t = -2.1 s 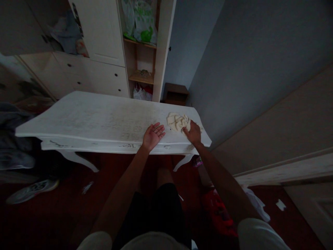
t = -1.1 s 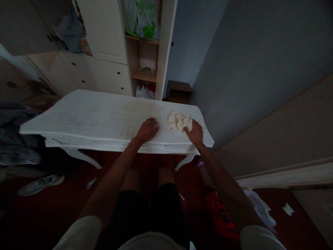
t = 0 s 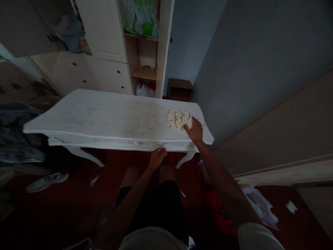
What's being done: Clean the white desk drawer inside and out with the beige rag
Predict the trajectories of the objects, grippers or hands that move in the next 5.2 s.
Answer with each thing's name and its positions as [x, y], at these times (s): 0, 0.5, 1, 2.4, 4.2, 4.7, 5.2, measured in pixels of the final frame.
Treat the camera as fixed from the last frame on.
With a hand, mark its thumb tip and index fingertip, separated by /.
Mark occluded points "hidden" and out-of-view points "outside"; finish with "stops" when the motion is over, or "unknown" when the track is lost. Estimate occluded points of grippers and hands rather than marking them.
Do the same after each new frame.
white desk drawer: [166, 146] [168, 145] [167, 146] [167, 167] hidden [164, 174] [165, 173]
left hand: [166, 151]/[166, 151] [165, 145]/[170, 145] [166, 144]/[170, 146] [167, 192]/[169, 195] unknown
right hand: [185, 124]/[191, 117] [185, 124]/[191, 117] [185, 124]/[191, 117] [185, 124]/[191, 117] [181, 123]/[192, 115] [174, 120]/[188, 117] [177, 125]/[183, 119]

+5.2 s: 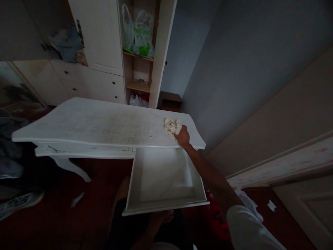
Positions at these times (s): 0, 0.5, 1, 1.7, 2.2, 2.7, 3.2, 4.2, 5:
beige rag: [173, 127] [173, 164] [160, 163] [143, 161] [141, 196] [140, 166] [135, 204] [182, 199] [183, 165]
right hand: [174, 133]/[179, 127] [180, 167]/[180, 157] unknown

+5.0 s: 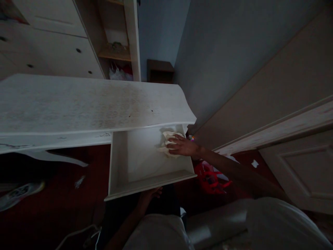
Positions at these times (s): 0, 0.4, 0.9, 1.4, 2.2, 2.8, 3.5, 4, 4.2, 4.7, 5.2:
beige rag: [172, 143] [170, 138] [164, 140] [160, 141] [128, 170] [132, 171] [161, 167] [179, 159] [176, 152] [167, 139] [166, 140]
white desk drawer: [150, 161] [149, 160] [151, 160] [152, 159] [157, 157] [157, 156] [156, 155] [156, 155] [153, 157] stops
right hand: [173, 152]/[170, 154] [169, 137]/[164, 136] [166, 140]/[165, 132] [159, 136]/[156, 132] [123, 178]/[121, 171] [125, 182]/[124, 185] [161, 174]/[160, 177] [174, 165]/[174, 167] [171, 153]/[171, 153] [166, 138]/[164, 136] [165, 140]/[163, 133]

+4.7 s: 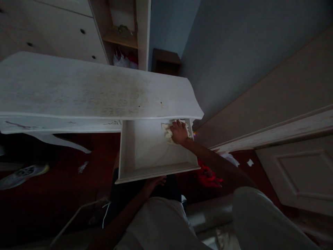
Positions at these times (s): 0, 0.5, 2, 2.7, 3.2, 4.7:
beige rag: [173, 132] [171, 133] [139, 136] [143, 154] [142, 154] [170, 141]
right hand: [172, 131]/[170, 129] [171, 133]/[169, 126] [130, 133]/[128, 125] [131, 170]/[130, 172] [132, 170]/[132, 171] [170, 154]/[172, 138]

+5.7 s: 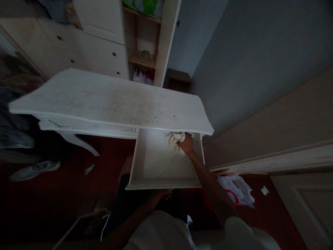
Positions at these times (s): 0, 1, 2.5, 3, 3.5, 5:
beige rag: [176, 142] [146, 146] [145, 174] [160, 174] [187, 166] [191, 117]
right hand: [178, 141]/[181, 134] [142, 147]/[137, 144] [146, 176]/[140, 172] [163, 180]/[156, 176] [191, 165]/[186, 159] [207, 116]/[201, 117]

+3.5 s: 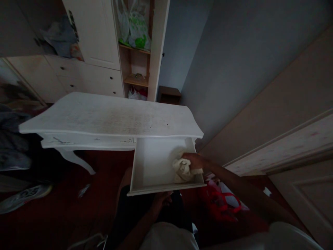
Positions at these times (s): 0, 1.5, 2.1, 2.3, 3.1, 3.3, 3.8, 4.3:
beige rag: [184, 169] [182, 124] stops
white desk drawer: [166, 165] [166, 162] [169, 161] [169, 158] [166, 144] [165, 143] stops
left hand: [170, 191]/[171, 193] [167, 192]/[167, 194] [169, 183]/[173, 190] [168, 175]/[173, 181] [164, 148]/[167, 152] [162, 144]/[166, 147] [162, 140]/[165, 143] [142, 122]/[142, 124]
right hand: [187, 167]/[182, 163] [195, 122]/[192, 124] [192, 126]/[191, 127] stops

